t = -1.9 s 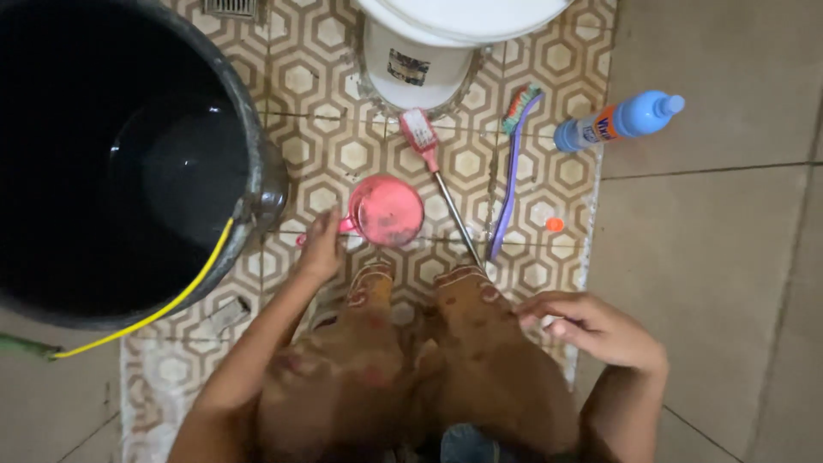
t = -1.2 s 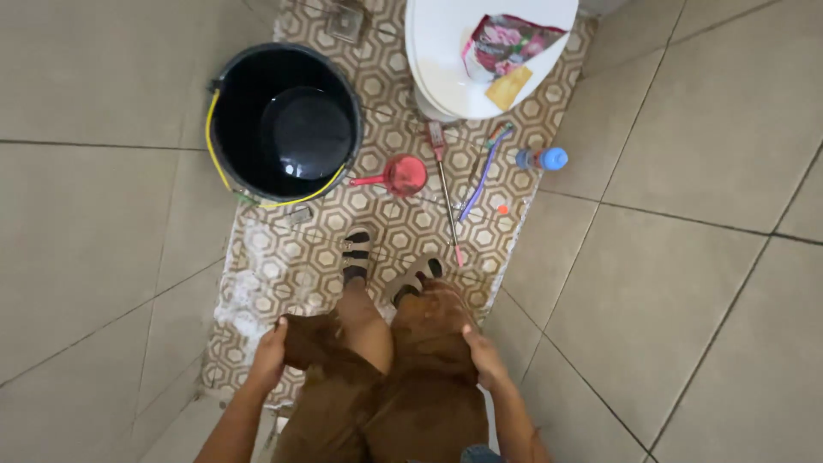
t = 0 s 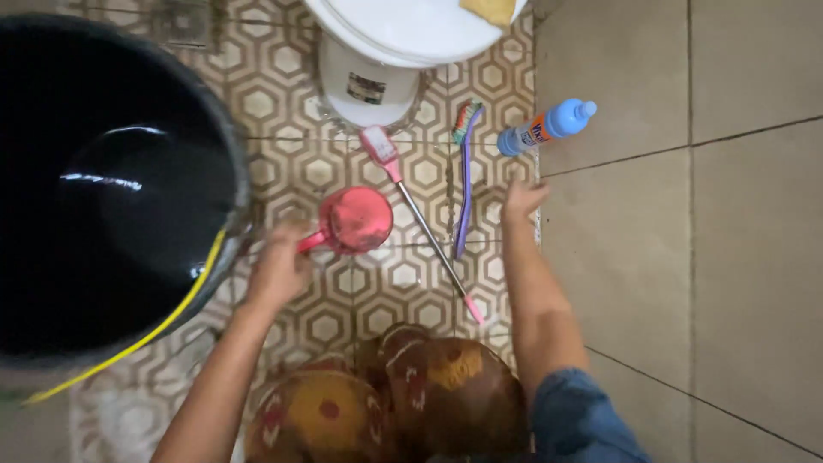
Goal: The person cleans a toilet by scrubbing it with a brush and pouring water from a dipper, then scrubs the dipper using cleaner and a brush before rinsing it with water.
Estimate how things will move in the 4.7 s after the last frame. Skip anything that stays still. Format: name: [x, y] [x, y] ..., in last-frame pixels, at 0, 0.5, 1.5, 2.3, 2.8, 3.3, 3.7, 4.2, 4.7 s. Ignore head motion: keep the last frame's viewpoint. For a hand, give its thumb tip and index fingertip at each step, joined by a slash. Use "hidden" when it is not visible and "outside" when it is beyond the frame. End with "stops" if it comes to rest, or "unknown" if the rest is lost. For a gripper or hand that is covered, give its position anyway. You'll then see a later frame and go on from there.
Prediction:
pink plastic water dipper: [356, 220] [397, 213] [378, 204] [378, 210] [351, 195] [329, 207] [329, 207] [326, 202] [356, 197]
blue cleaner bottle: [545, 127] [608, 171] [426, 273] [433, 274] [430, 239] [417, 220] stops
small dark hand scrub brush: [195, 350] [195, 350] [195, 350] [195, 350] [195, 350] [195, 350] [177, 337] [333, 298] [343, 329]
left hand: [318, 261]/[324, 228] [354, 233]/[349, 215] [366, 256]/[368, 247] [363, 254]/[365, 249] [343, 244]/[336, 234] [273, 265]/[261, 247] [253, 284]/[230, 271] [316, 253]/[299, 235] [339, 252]/[332, 219]
right hand: [515, 163]/[549, 169] [601, 155]/[645, 163] [410, 270]/[433, 242] [416, 269]/[442, 245] [421, 242]/[435, 217] [413, 226]/[427, 202] [404, 262]/[410, 250] [370, 281]/[371, 258] [387, 287]/[388, 256]

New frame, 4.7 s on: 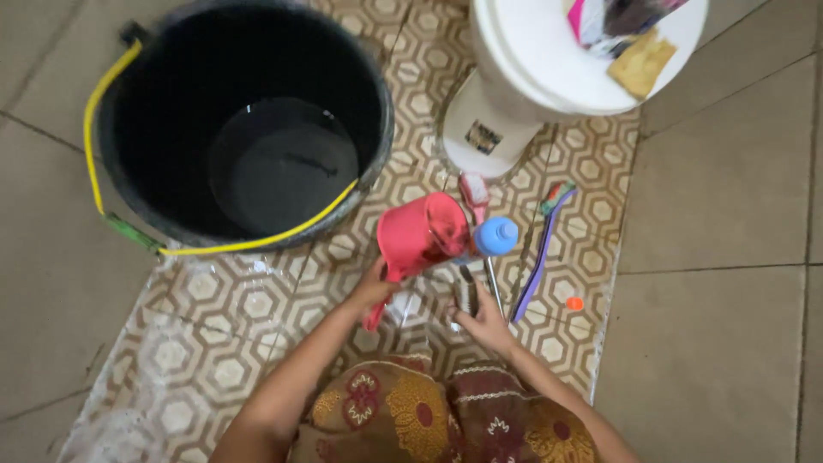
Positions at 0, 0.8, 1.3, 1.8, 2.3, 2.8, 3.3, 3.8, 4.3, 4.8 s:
pink plastic water dipper: [422, 234] [560, 157] [519, 122] [511, 139] [509, 142] [503, 155] stops
small dark hand scrub brush: [465, 293] [599, 188] [621, 145] [635, 163] [561, 175] [577, 165] [612, 145] [558, 188] [588, 151] [608, 124]
left hand: [400, 284]/[395, 253] [490, 183]/[534, 161] [502, 125]/[488, 119] [512, 158]/[513, 154] [499, 157]/[508, 158] [489, 163]/[491, 155] [490, 164]/[494, 155] [490, 162]/[496, 162] [520, 166]/[515, 155] [510, 165]/[505, 155]
right hand: [459, 312]/[459, 282] [617, 174]/[588, 149] [624, 149]/[596, 137] [622, 163]/[653, 138] [546, 179]/[571, 144] [542, 183]/[570, 151] [557, 176]/[576, 153] [538, 194]/[547, 165] [573, 162]/[594, 131] [576, 153]/[598, 123]

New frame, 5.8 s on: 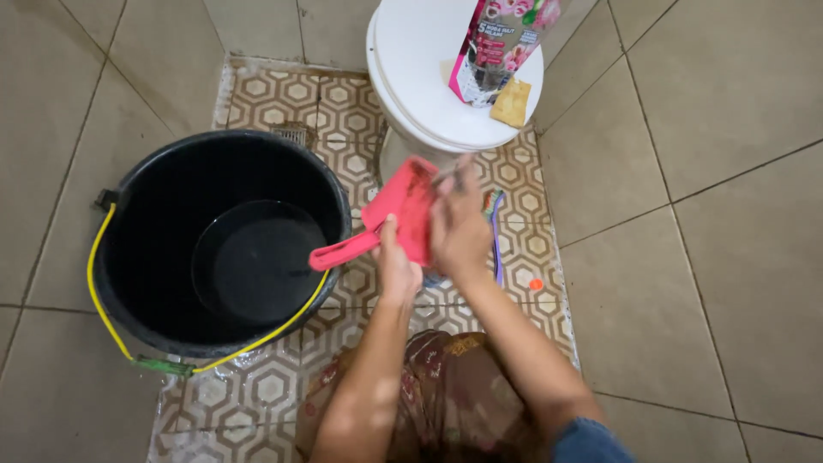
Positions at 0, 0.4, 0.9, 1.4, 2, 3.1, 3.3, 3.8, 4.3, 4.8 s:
pink plastic water dipper: [406, 210] [419, 201] [418, 196] [406, 193] [415, 199] [422, 210] [422, 209] [418, 198] [413, 203] [410, 199]
small dark hand scrub brush: [449, 184] [431, 230] [476, 190] [443, 191] [479, 193] [471, 195] [470, 196] [416, 237] [448, 196] [457, 186]
left hand: [391, 218]/[392, 204] [390, 213]/[390, 199] [388, 209]/[398, 193] [398, 209]/[409, 193] [400, 209]/[406, 195] [390, 211]/[408, 194] [386, 211]/[401, 196] [381, 209]/[401, 197] [385, 208]/[400, 194] [417, 214]/[416, 209]
right hand: [432, 214]/[437, 191] [430, 237]/[434, 220] [478, 198]/[487, 172] [429, 192]/[441, 178] [457, 188]/[471, 176] [457, 199]/[470, 186] [458, 197]/[471, 184] [422, 220]/[435, 200] [431, 202]/[451, 186] [438, 196]/[452, 186]

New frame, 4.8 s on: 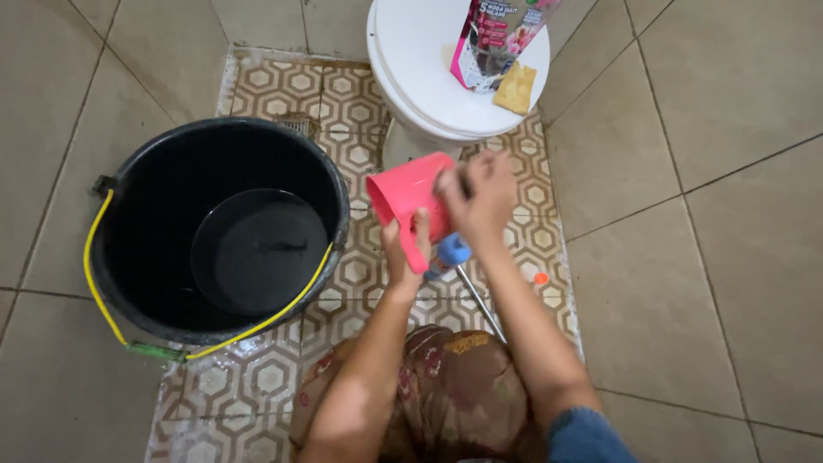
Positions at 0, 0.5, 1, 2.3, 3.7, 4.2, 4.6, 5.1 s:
pink plastic water dipper: [411, 195] [410, 198] [401, 202] [415, 183] [420, 278] [423, 325] [429, 287] [419, 281]
blue cleaner bottle: [445, 256] [445, 256] [445, 256] [445, 256] [445, 256] [419, 240] [419, 299] [393, 308]
small dark hand scrub brush: [458, 181] [457, 166] [444, 175] [418, 224] hidden [471, 325] [471, 325] hidden
left hand: [418, 210]/[418, 205] [412, 215]/[417, 212] [396, 211]/[403, 211] [384, 200]/[405, 182] [394, 265]/[399, 259] [402, 292]/[406, 295] [396, 251]/[393, 258] [405, 286]/[392, 269]
right hand: [438, 191]/[453, 182] [434, 180]/[451, 174] [424, 182]/[445, 177] [428, 204]/[444, 190] [452, 286]/[488, 251] [479, 274]/[488, 254] [484, 342]/[493, 298] [458, 331]/[470, 298]

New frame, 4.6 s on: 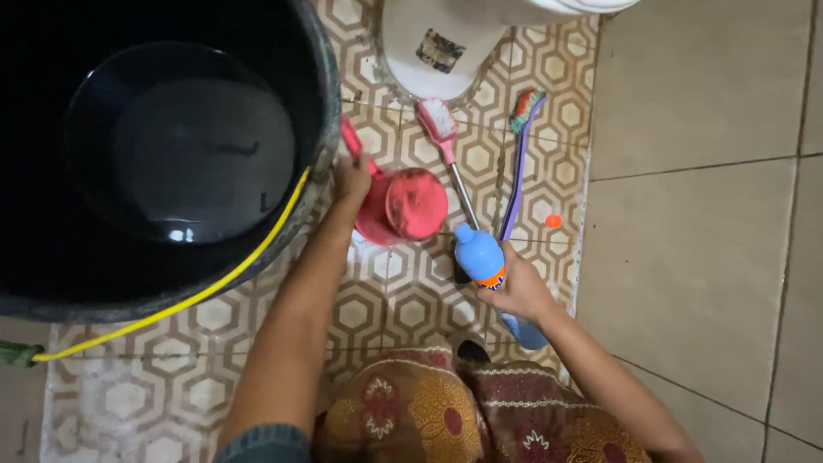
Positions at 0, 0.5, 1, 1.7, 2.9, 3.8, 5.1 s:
blue cleaner bottle: [496, 283] [448, 277] [447, 285] [459, 263] [534, 173] stops
small dark hand scrub brush: [460, 271] hidden hidden hidden [471, 250] [421, 196] [436, 190]
left hand: [370, 155]/[363, 162] [391, 209]/[374, 183] [363, 222]/[357, 197] [358, 236]/[353, 213] [406, 249]/[370, 181] [418, 257]/[391, 187] [419, 255]/[389, 190]
right hand: [481, 291]/[497, 240] [453, 276]/[471, 236] [446, 285]/[464, 247] [448, 268]/[466, 228] [467, 260]/[477, 235] [414, 234]/[415, 218] [428, 233]/[427, 225]

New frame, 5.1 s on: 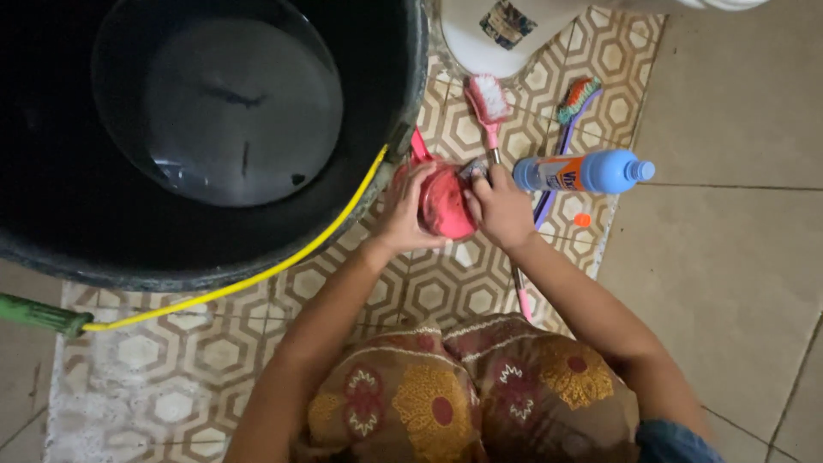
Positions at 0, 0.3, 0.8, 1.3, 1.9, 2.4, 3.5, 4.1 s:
small dark hand scrub brush: [475, 172] [465, 170] [441, 231] [452, 182] [439, 216] [434, 205] [461, 203] [434, 198]
right hand: [460, 217]/[460, 209] [454, 215]/[455, 198] [448, 247]/[445, 236] [450, 226]/[452, 213] [448, 227]/[450, 219] [444, 222]/[443, 210] [462, 223]/[467, 206] [445, 211]/[450, 197]

